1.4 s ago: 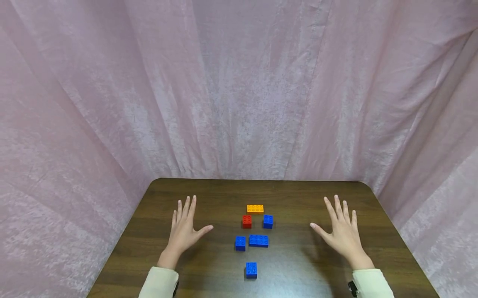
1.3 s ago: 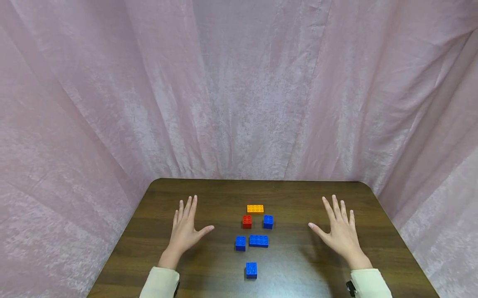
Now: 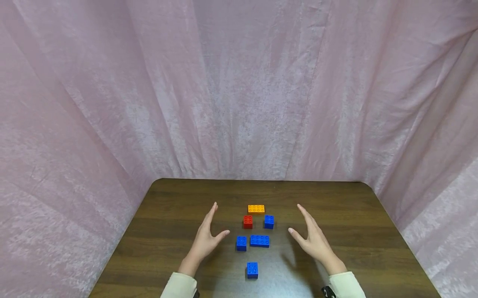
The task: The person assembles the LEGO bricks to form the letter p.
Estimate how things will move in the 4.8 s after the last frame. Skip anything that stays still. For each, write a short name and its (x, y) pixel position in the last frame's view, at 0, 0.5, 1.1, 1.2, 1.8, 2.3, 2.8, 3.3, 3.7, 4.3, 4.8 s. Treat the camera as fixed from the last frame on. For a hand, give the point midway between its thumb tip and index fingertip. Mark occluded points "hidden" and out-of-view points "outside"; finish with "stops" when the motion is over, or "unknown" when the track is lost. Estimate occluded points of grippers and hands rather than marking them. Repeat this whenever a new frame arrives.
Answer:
small blue square brick: (252, 270) (252, 270) (252, 270) (252, 270) (252, 270) (252, 270) (252, 270) (252, 270) (253, 265) (257, 255) (259, 256)
left hand: (221, 217) (230, 224) (237, 228) (238, 229) (241, 236) (240, 238) stops
right hand: (291, 216) (279, 224) (260, 242) (257, 246) (249, 259) (249, 266) (251, 268) (251, 267) (253, 262) (257, 252) (258, 253)

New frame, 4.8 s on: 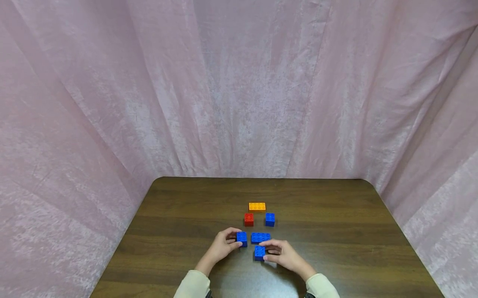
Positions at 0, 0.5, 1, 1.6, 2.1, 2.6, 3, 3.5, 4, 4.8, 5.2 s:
small blue square brick: (242, 239) (246, 237) (255, 244) (258, 247) stops
left hand: (240, 237) (244, 235) (254, 243) (256, 245) stops
right hand: (259, 250) (260, 249) (261, 249) (261, 249) (261, 249) (261, 249) (262, 250) (262, 250) (265, 246) (263, 233) (262, 235)

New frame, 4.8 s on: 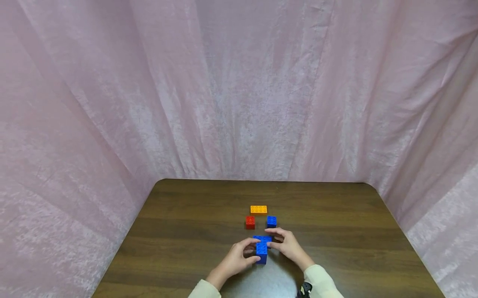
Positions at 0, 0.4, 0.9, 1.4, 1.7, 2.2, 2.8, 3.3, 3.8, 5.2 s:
long blue brick: (263, 239) (263, 239) (263, 240) (264, 240) (268, 240) (276, 237) (277, 234) (270, 241) (267, 246) (263, 246)
right hand: (264, 236) (263, 238) (263, 240) (264, 240) (267, 239) (274, 237) (275, 233) (270, 238) (266, 244) (257, 244)

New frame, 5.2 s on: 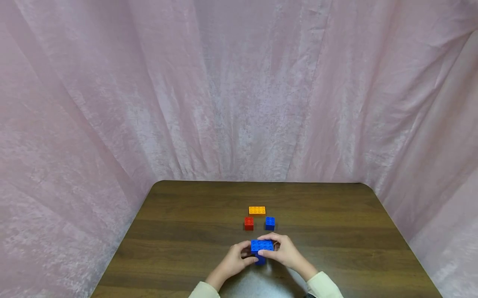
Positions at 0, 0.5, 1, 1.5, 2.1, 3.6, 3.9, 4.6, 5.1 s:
right hand: (256, 244) (256, 244) (256, 244) (256, 244) (255, 245) (251, 217) (250, 217) (255, 225) (260, 243)

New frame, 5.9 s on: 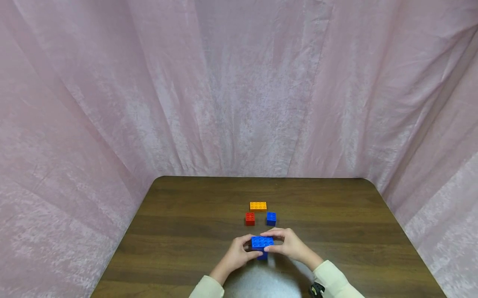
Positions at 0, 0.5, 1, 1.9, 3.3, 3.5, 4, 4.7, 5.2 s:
right hand: (261, 240) (263, 236) (266, 239) (264, 239) (263, 240) (263, 240) (267, 231) (262, 240) (262, 238)

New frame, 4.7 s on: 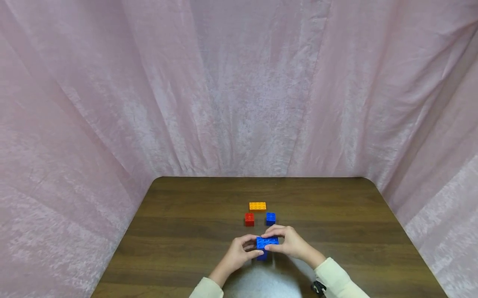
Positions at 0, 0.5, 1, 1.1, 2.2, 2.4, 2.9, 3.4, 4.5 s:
small red square brick: (249, 219) (249, 219) (249, 219) (249, 219) (249, 219) (249, 219) (249, 220) (253, 215) (262, 225)
right hand: (261, 241) (261, 239) (259, 220) (258, 218) (248, 215) (247, 216) (247, 216) (251, 211) (262, 222)

